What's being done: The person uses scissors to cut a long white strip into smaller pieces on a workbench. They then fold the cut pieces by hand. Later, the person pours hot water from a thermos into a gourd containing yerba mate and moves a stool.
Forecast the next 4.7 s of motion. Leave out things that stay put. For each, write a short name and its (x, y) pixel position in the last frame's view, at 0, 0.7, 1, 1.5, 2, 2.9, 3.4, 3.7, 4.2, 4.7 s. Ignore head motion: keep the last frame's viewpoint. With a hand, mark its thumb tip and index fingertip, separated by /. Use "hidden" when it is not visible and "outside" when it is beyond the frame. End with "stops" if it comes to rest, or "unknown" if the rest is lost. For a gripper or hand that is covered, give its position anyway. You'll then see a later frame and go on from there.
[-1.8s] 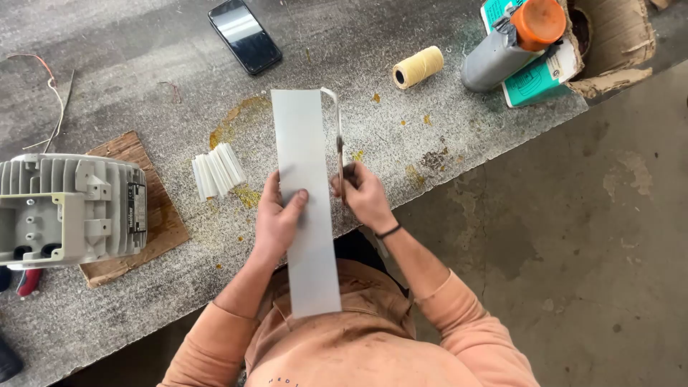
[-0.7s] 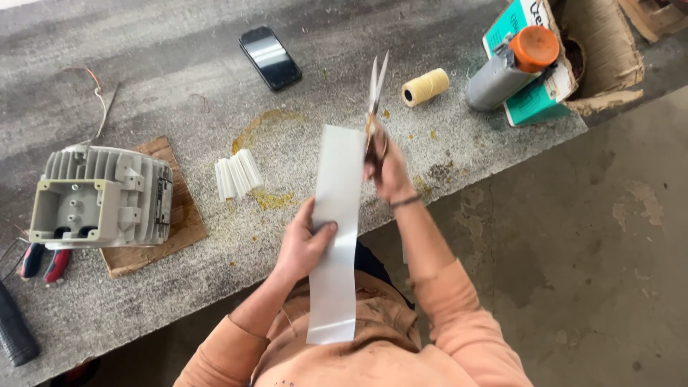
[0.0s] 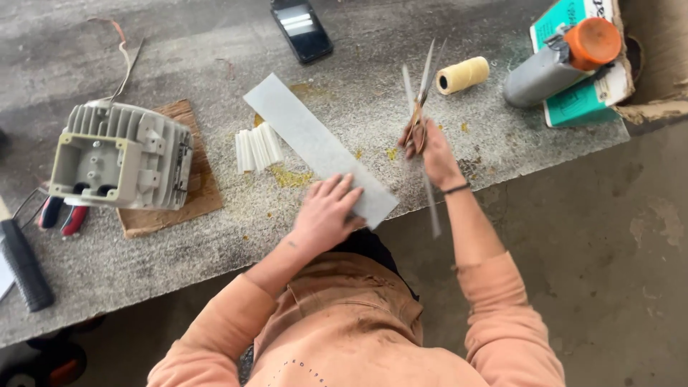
metal scissors with copper handles: (419, 104) (469, 154) (456, 152) (412, 154) (419, 152) (331, 264) stops
long wide white strip: (320, 151) (384, 161) (381, 177) (358, 213) (380, 227) (379, 178) (370, 190) stops
long thin white offcut: (420, 151) (415, 164) stops
bunch of folded white pieces: (259, 148) (256, 164) (227, 162) (246, 197) stops
left hand: (363, 220)/(358, 186) (324, 218)/(323, 183) (293, 185)/(283, 154) (275, 281)/(274, 275) (321, 289)/(326, 286) (307, 229)/(306, 233) stops
right hand: (426, 120)/(409, 132) (441, 178)/(441, 170) (436, 176)/(435, 170) (396, 186)/(397, 182) (410, 183)/(413, 184) (342, 299)/(341, 289) stops

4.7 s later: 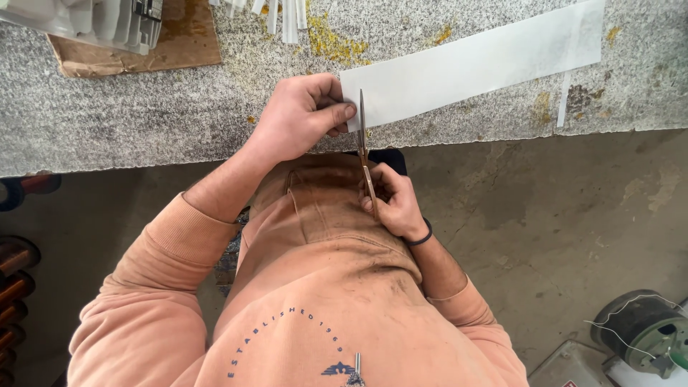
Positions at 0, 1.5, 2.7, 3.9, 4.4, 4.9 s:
metal scissors with copper handles: (363, 152) (362, 152) (359, 146) (380, 156) (371, 150) (373, 148)
long wide white strip: (473, 65) (454, 62) (457, 68) (487, 83) (480, 74) (484, 72)
small white cut piece: hidden hidden (334, 113) (317, 59) stops
left hand: (351, 106)/(344, 108) (341, 91)/(335, 106) (340, 103)/(337, 118) (366, 76)/(352, 73) (367, 111)/(356, 117) (371, 112)/(362, 116)
right hand: (361, 199)/(366, 184) (361, 196)/(368, 189) (356, 191)/(364, 184) (382, 205)/(386, 193) (368, 198)/(373, 182) (368, 197)/(371, 180)

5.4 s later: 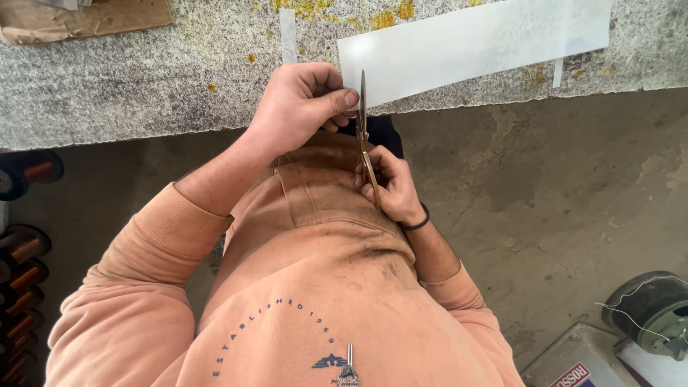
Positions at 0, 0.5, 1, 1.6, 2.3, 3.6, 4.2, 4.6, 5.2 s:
metal scissors with copper handles: (363, 135) (364, 136) (363, 136) (363, 134) (361, 135) (395, 153) (383, 155) (381, 153) (373, 151)
long wide white strip: (476, 44) (477, 45) (476, 46) (478, 37) (474, 35) (482, 48) (493, 42) (490, 38) (478, 27)
small white cut piece: hidden hidden hidden hidden (346, 89) hidden (325, 35) stops
left hand: (355, 94)/(347, 102) (355, 96)/(348, 102) (355, 98)/(348, 103) (355, 97)/(347, 101) (346, 81)/(343, 90) (350, 93)/(320, 46) (358, 78)/(350, 60) (357, 61)/(352, 51) (347, 43)/(341, 44)
right hand: (360, 188)/(363, 169) (358, 186)/(364, 171) (360, 186)/(363, 173) (359, 183)/(363, 172) (358, 184)/(362, 174) (399, 206)/(396, 186) (385, 203)/(390, 191) (382, 198)/(387, 184) (377, 196)/(379, 183)

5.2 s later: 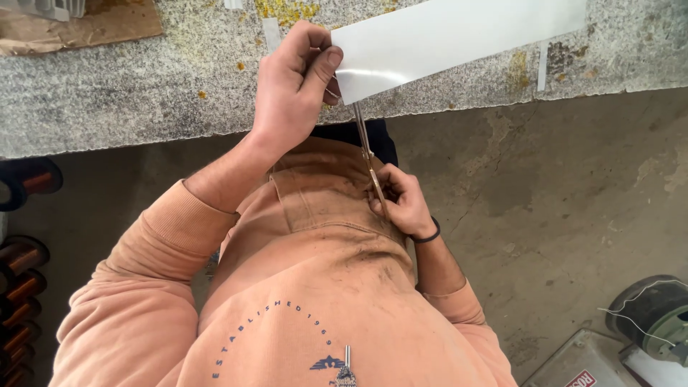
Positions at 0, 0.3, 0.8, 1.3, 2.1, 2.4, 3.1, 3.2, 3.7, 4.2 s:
metal scissors with copper handles: (368, 155) (364, 151) (363, 145) (362, 143) (363, 144) (361, 144) (362, 144) (364, 141) (364, 137) (364, 133)
long wide white strip: (462, 32) (466, 39) (483, 56) (479, 48) (483, 56) (487, 58) (470, 42) (470, 39) (472, 51) (472, 58)
left hand: (336, 50)/(331, 51) (335, 54)/(332, 51) (340, 62)/(338, 62) (343, 68)/(340, 68) (344, 71)/(342, 66) (343, 70)/(343, 66) (343, 71)/(342, 68) (348, 79)/(349, 75) (347, 79)/(347, 78) (347, 85)/(347, 86)
right hand: (372, 200)/(374, 186) (369, 201)/(371, 185) (360, 197)/(365, 178) (359, 196)/(364, 177) (357, 194)/(363, 178) (356, 196)/(361, 180) (356, 191)/(362, 180) (356, 189)/(362, 178) (358, 185)/(365, 173) (359, 180)/(365, 171)

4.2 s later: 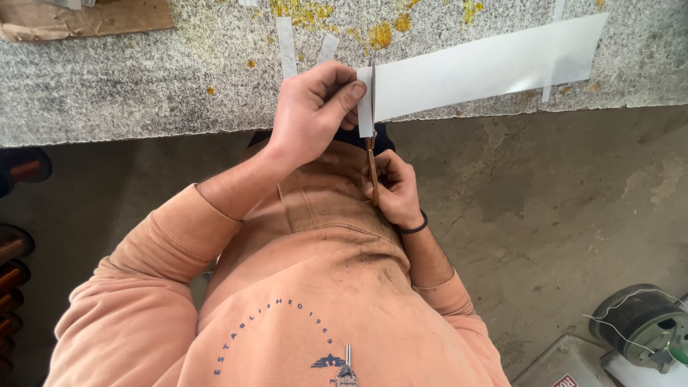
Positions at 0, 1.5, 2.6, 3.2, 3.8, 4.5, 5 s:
metal scissors with copper handles: (371, 135) (390, 181) (375, 157) (375, 148) stops
long wide white strip: (486, 68) (488, 58) (497, 66) (511, 75) (507, 77) (504, 78) (506, 82)
small white cut piece: (365, 102) hidden (311, 44) stops
left hand: (360, 87)/(358, 88) (380, 104)/(362, 47) (366, 73)/(359, 60) (367, 75)/(364, 65) (370, 77)/(366, 70) stops
right hand: (363, 182)/(369, 172) (400, 225)/(408, 216) (375, 206)/(380, 191) (371, 199)/(374, 182) stops

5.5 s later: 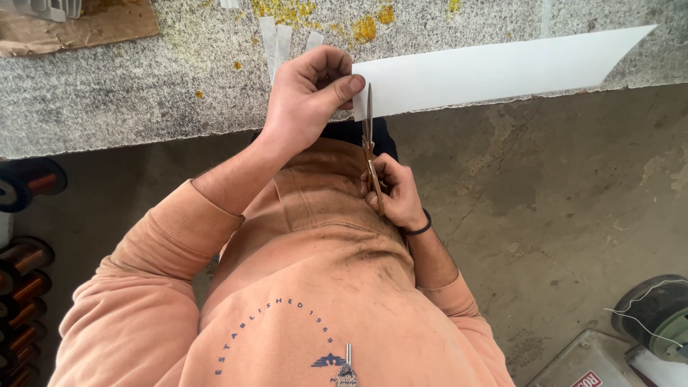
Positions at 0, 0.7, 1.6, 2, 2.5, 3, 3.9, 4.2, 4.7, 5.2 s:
metal scissors with copper handles: (370, 145) (368, 147) (368, 146) (367, 146) (370, 143) (372, 137) (479, 9) outside (508, 3) (508, 3)
long wide white strip: (495, 72) (486, 72) (488, 69) (475, 55) (481, 74) (577, 18) stops
small white cut piece: (269, 44) (269, 44) (269, 44) (269, 44) (269, 44) (269, 44) (306, 59) (312, 65) hidden hidden
small white cut piece: (314, 41) (314, 41) (314, 41) (314, 41) (314, 41) (314, 41) (339, 85) (349, 87) (374, 74) (399, 62)
small white cut piece: (283, 45) (283, 45) (283, 45) (283, 45) (283, 45) (283, 45) (324, 70) (332, 76) (339, 83) (344, 88)
small white cut piece: hidden hidden hidden hidden (366, 109) (330, 82) hidden hidden (324, 63) (304, 128)
left hand: (358, 79)/(354, 76) (359, 81)/(354, 78) (361, 80)/(357, 79) (361, 84)/(357, 86) (366, 97)/(359, 101) (331, 77)/(321, 81) (320, 108)/(316, 65) (315, 109)/(311, 84) (292, 81)/(286, 72) (281, 121)/(285, 110)
right hand: (365, 198)/(368, 179) (363, 198)/(367, 180) (364, 191)/(369, 182) (363, 191)/(368, 181) (365, 187)/(370, 176) (371, 187)/(377, 174) (465, 58)/(489, 53) (456, 59)/(467, 48) (320, 119)/(334, 62) (307, 140)/(304, 117)

